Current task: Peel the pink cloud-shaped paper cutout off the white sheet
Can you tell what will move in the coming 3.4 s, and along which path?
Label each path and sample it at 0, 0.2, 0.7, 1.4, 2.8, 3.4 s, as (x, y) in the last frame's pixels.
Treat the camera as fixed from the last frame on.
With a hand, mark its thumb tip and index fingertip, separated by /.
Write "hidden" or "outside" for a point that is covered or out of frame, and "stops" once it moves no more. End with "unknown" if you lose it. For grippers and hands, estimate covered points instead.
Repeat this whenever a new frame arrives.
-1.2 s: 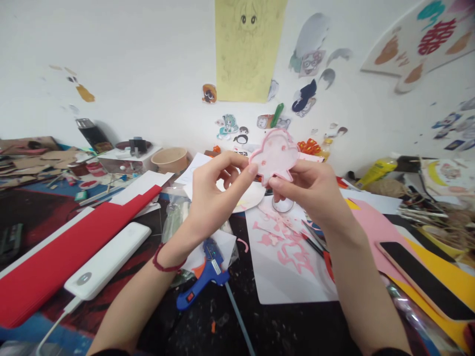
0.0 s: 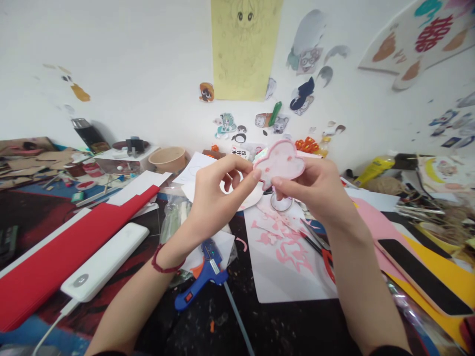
pink cloud-shaped paper cutout: (279, 163) (281, 165) (281, 166) (279, 160) (290, 152) (272, 172)
left hand: (263, 174)/(259, 179) (263, 174)/(259, 181) (261, 174)/(257, 180) (260, 177)/(261, 179) (240, 165)/(232, 182) (263, 177)/(254, 194)
right hand: (268, 181)/(273, 187) (266, 182)/(274, 187) (267, 186)/(269, 182) (270, 180)/(277, 190) (280, 170)/(284, 176) (271, 192)/(275, 195)

